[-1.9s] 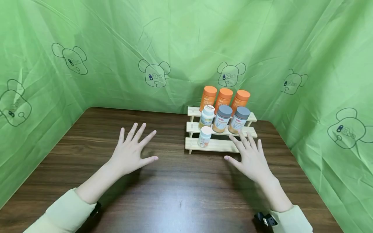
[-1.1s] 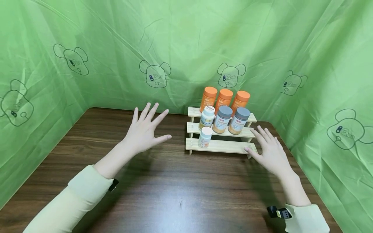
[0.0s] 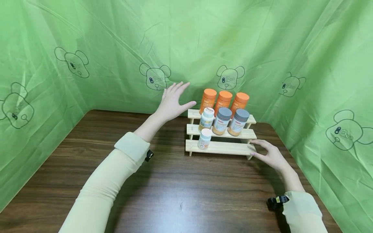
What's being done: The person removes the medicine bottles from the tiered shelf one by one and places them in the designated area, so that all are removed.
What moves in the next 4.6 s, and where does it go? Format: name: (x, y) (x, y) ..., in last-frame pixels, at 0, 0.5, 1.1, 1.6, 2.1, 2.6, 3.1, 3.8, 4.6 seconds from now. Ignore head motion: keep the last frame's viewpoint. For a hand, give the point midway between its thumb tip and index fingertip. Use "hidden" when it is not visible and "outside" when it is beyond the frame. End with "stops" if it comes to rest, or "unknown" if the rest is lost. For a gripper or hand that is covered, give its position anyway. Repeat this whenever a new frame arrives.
orange medicine bottle: (208, 101) (208, 101) (208, 101) (208, 101) (207, 101) (202, 98) (190, 96) (177, 104) (166, 115)
left hand: (192, 92) (205, 90) (209, 91) (209, 93) (208, 94) (202, 90) (190, 87) (175, 96) (164, 108)

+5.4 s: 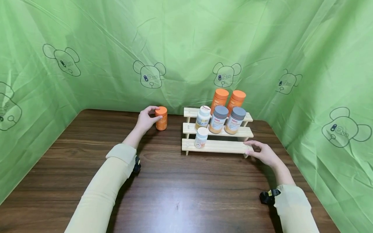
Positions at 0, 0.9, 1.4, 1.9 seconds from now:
left hand: (159, 112) (163, 101) (177, 92) (195, 87)

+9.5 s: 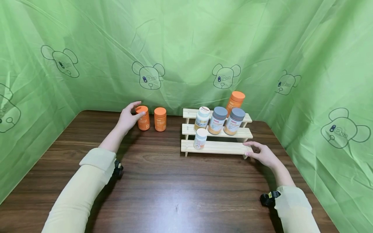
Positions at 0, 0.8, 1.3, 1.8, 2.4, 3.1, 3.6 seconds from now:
left hand: (140, 106) (151, 97) (172, 93) (200, 94) (224, 98) (235, 91) (236, 91)

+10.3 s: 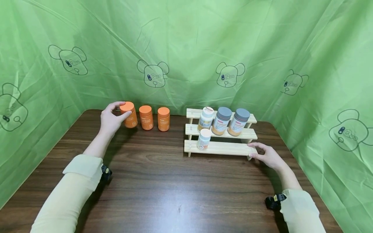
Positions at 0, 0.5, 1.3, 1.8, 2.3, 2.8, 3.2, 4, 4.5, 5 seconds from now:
left hand: (125, 106) (126, 108) (126, 107) (132, 101) (146, 102) (166, 106) (183, 113) (203, 115) (208, 111) (207, 111)

